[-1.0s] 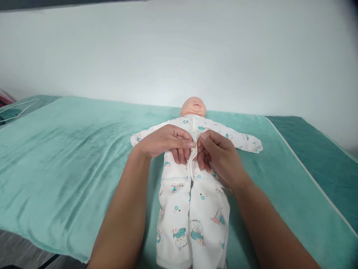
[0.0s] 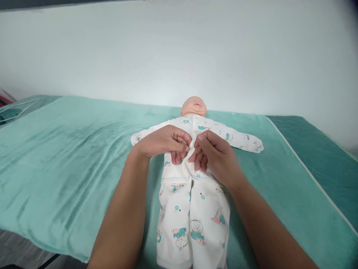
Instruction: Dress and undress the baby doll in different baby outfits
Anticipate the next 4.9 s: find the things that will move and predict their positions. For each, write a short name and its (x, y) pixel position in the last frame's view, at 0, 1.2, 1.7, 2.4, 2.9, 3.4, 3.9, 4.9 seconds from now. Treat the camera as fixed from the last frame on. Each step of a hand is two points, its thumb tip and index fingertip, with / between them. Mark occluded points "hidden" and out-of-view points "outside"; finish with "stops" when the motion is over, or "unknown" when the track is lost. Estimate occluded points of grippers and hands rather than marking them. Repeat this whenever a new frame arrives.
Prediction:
left hand: (189, 153)/(189, 154) (182, 116)/(183, 120) (192, 120)/(198, 117) (181, 127)/(186, 121) (136, 149)/(137, 137) (124, 141)/(128, 135) (123, 145)/(130, 135) (118, 145)/(123, 138)
right hand: (197, 135)/(197, 150) (210, 131)/(203, 128) (199, 129)/(195, 122) (203, 128)/(196, 120) (241, 156)/(240, 143) (251, 156)/(253, 145) (216, 128)/(210, 121) (199, 148)/(195, 134)

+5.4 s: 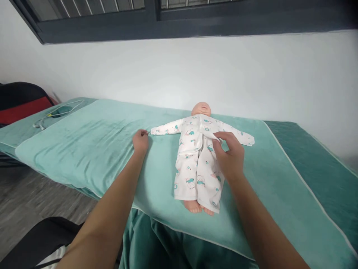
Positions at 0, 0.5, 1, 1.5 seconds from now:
right hand: (216, 142)/(211, 139) (199, 173)/(197, 174) (197, 198)/(191, 198) (209, 208)/(200, 203)

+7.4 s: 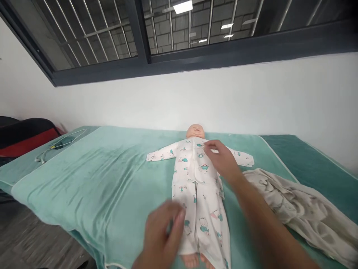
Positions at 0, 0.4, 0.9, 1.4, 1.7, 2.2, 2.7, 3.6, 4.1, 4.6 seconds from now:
left hand: (185, 191)/(191, 191) (192, 137)/(195, 136) (191, 138)/(195, 137) (191, 138)/(195, 136) (189, 140)/(196, 136) (190, 142)/(197, 140) (185, 142)/(192, 140) (187, 144)/(191, 147) stops
right hand: (205, 149)/(203, 145) (199, 142)/(196, 139) (198, 142)/(194, 138) (198, 143)/(193, 139) (198, 143)/(194, 139) (197, 143)/(194, 135) (199, 142)/(196, 138) (194, 145)/(194, 147) stops

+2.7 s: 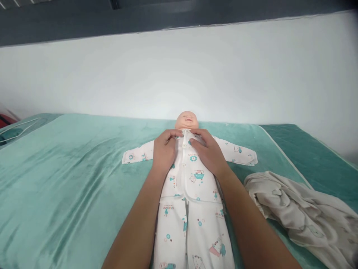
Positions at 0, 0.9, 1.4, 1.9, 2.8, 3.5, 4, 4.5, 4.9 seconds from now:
left hand: (173, 140)/(184, 137) (176, 143)/(182, 148) (175, 143)/(183, 148) (175, 143)/(182, 148) (177, 140)/(182, 143) (184, 166)/(182, 166) (182, 163)/(188, 158) (191, 163)/(188, 169) (192, 161)/(183, 167)
right hand: (192, 140)/(189, 134) (186, 146)/(186, 149) (187, 145)/(186, 147) (185, 146)/(186, 150) (194, 145)/(189, 146) (188, 148)/(186, 156) (185, 145)/(186, 154) (195, 136)/(198, 146) (197, 135)/(199, 146)

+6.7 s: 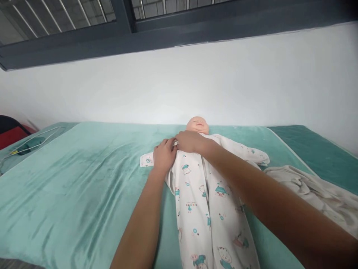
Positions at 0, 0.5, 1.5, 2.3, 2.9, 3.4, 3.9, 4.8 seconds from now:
white printed baby shirt: (169, 172) (170, 172) (171, 165) (175, 177) (170, 170) (234, 164) (237, 165) (230, 168)
baby doll: (202, 173) (203, 172) (211, 174) (219, 178) (205, 174) (203, 171) (197, 171) (186, 171)
left hand: (174, 146)/(176, 140) (174, 144)/(174, 141) (163, 148)/(165, 144) (163, 152)/(163, 140) (156, 152)/(160, 148) (165, 153)/(167, 142) unknown
right hand: (181, 147)/(180, 148) (179, 153)/(178, 148) (181, 155)/(178, 149) (174, 150)/(177, 146) (191, 141)/(185, 139) (239, 147)/(232, 141) (237, 144)/(233, 142) (246, 145)/(245, 140)

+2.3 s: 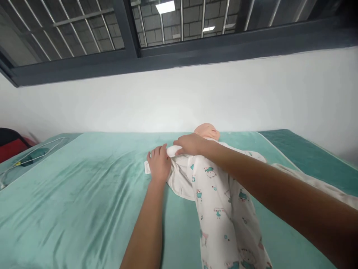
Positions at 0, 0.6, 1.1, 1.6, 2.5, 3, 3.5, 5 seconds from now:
white printed baby shirt: (179, 178) (174, 172) (231, 165) (234, 166) (228, 169) (234, 170) (235, 171) (247, 170)
white printed baby pants: (228, 208) (228, 208) (228, 208) (228, 208) (228, 208) (228, 208) (228, 208) (212, 217)
baby doll: (218, 177) (206, 174) (204, 173) (198, 173) (189, 173) (193, 172) (195, 171) (199, 166)
left hand: (167, 157)/(166, 146) (160, 157)/(163, 154) (169, 157)/(170, 147) unknown
right hand: (177, 154)/(179, 150) (192, 145)/(187, 144) (235, 150)/(228, 144) (232, 147)/(229, 145) (240, 148)/(239, 143) (240, 144)/(237, 142) (245, 142)/(243, 141) (211, 151)/(224, 163)

